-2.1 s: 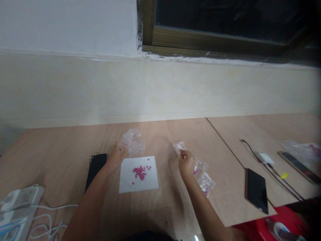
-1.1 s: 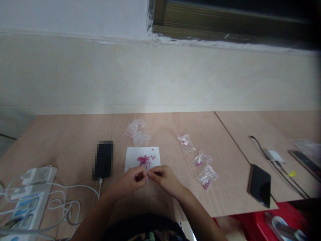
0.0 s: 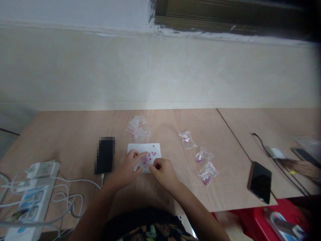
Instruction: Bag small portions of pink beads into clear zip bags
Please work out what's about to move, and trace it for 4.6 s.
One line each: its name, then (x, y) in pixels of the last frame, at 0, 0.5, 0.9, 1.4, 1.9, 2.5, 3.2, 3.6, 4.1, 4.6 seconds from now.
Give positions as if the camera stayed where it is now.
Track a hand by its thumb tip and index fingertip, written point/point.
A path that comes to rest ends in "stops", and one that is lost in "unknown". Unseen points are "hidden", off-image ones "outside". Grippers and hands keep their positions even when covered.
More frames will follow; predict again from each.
small clear zip bag: (144, 163) (142, 163) (138, 162) (136, 161) (138, 159) (140, 158) (139, 158) (141, 158) (146, 166) (147, 175)
left hand: (140, 167)/(147, 155) (142, 171)/(143, 157) (134, 168)/(138, 155) (134, 167)/(135, 156) (135, 163)/(135, 154) (134, 159)/(136, 153) (132, 159)/(133, 153) (131, 162)/(132, 157) (144, 157)/(144, 158) (146, 159)/(145, 165)
right hand: (152, 167)/(154, 173) (151, 160)/(152, 162) (143, 165)/(145, 169) (143, 164)/(145, 164) (146, 160)/(148, 164) (146, 160)/(148, 164) (146, 160)/(148, 162) (150, 157)/(153, 158) (152, 159)/(153, 154) (148, 159)/(150, 162)

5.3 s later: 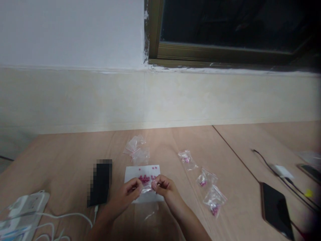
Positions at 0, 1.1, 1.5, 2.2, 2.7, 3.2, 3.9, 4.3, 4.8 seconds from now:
small clear zip bag: (146, 199) (142, 148) (147, 147) stops
small clear zip bag: (187, 160) (190, 164) (189, 166) (153, 204) (152, 198) (147, 191) (138, 188) (137, 188) (139, 184)
left hand: (144, 187)/(141, 194) (136, 155)/(135, 158) (135, 171)/(135, 165) (153, 198)/(150, 208) (151, 202)/(146, 211) (147, 211)/(146, 179) (136, 195)/(135, 182) (135, 198)/(133, 181) (135, 186)/(136, 177)
right hand: (152, 185)/(154, 189) (180, 162)/(180, 160) (183, 164)/(182, 163) (156, 200)/(157, 203) (156, 196)/(154, 198) (153, 193)/(155, 200) (149, 192)/(150, 191) (148, 186)/(149, 189) (149, 185)/(150, 190)

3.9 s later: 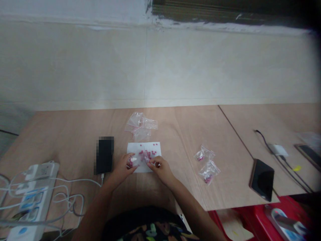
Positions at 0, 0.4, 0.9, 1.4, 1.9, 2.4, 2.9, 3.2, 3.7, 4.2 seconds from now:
small clear zip bag: (138, 161) (137, 161) (139, 157) (138, 158) (140, 157) (141, 157) (148, 157) (151, 165) (147, 161) (149, 165)
left hand: (137, 167)/(136, 156) (135, 169)/(134, 155) (135, 159)/(136, 152) (134, 158)/(134, 151) (136, 158)/(134, 151) (139, 157)/(138, 151) (137, 169)/(134, 161) (145, 158)/(145, 158) (144, 155)/(142, 158) (148, 159)/(147, 164)
right hand: (149, 164)/(150, 163) (148, 159)/(149, 161) (149, 158)/(150, 162) (149, 162)/(148, 159) (148, 160)/(148, 162) (149, 160)/(148, 163) (156, 155)/(158, 151) (157, 158)/(158, 150) (155, 156)/(156, 154) (151, 158)/(153, 160)

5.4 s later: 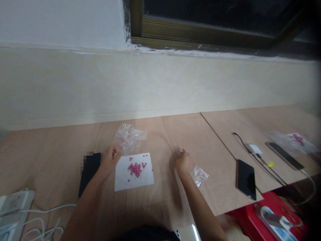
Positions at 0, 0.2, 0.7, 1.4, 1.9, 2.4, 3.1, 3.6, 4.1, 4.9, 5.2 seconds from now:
small clear zip bag: (184, 155) (169, 158) (137, 178) (135, 187) (135, 192) (134, 195) (124, 182) (125, 179) (127, 178) (127, 179) (126, 181)
left hand: (121, 152)/(121, 149) (128, 162)/(130, 163) (139, 181)/(135, 187) (132, 186)/(129, 191) (133, 191)/(140, 178) (135, 206)/(139, 185) (124, 190)/(124, 176) (125, 187)/(124, 174) (126, 183)/(125, 172) (128, 185)/(128, 174) (127, 189)/(126, 175)
right hand: (177, 151)/(178, 148) (170, 158)/(166, 154) (143, 183)/(141, 181) (144, 188)/(146, 192) (145, 188)/(147, 191) (139, 192)/(143, 197) (156, 174)/(154, 173) (146, 170)/(144, 168) (135, 184)/(136, 174) (135, 186)/(133, 177) (136, 181)/(137, 181)

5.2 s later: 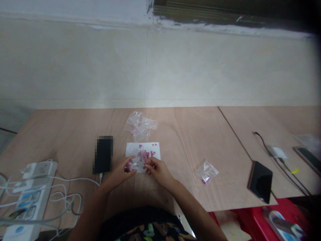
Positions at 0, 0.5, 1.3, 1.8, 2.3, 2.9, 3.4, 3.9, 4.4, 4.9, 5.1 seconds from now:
small clear zip bag: (136, 164) (137, 164) (140, 160) (140, 160) (141, 160) (143, 162) (145, 170) (143, 177) (136, 172) (142, 165) (144, 169)
left hand: (135, 171)/(135, 159) (136, 171)/(136, 160) (135, 162)/(133, 167) (135, 162)/(133, 168) (137, 162)/(135, 167) (140, 168)/(138, 175) (138, 166)/(141, 160) (145, 162)/(145, 161) (135, 163)/(135, 161) (137, 162)/(135, 162) (142, 160)/(140, 162)
right hand: (145, 166)/(146, 166) (148, 164)/(149, 165) (149, 164)/(149, 164) (149, 163)/(149, 164) (150, 163)/(149, 164) (151, 164)/(151, 165) (156, 171)/(159, 165) (156, 171)/(158, 163) (164, 157)/(162, 157) (151, 157)/(151, 157) (149, 159)/(150, 163)

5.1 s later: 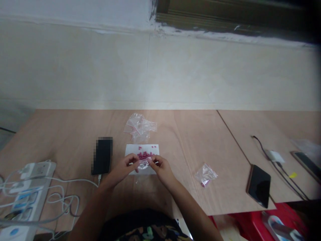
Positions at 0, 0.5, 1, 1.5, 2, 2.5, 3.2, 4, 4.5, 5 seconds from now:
small clear zip bag: (143, 171) (148, 176) (145, 178) (148, 177) (146, 132) stops
small clear zip bag: (205, 175) (205, 175) (205, 175) (205, 175) (205, 175) (193, 163) (145, 175) (146, 175) (146, 171) (140, 163)
left hand: (141, 162)/(139, 164) (142, 164)/(138, 169) (147, 164)/(146, 170) (142, 165)/(139, 170) (138, 136)/(138, 143) (141, 154)/(141, 158) (148, 174)/(143, 182) (144, 174)/(142, 172) (146, 184)/(150, 160) (140, 173)/(139, 158)
right hand: (149, 160)/(149, 165) (151, 161)/(151, 164) (147, 165)/(147, 166) (153, 161)/(154, 166) (181, 153)/(188, 148) (192, 165)/(191, 158) (147, 170)/(148, 175) (151, 174)/(152, 177) (152, 170)/(154, 175) (152, 166)/(152, 162)

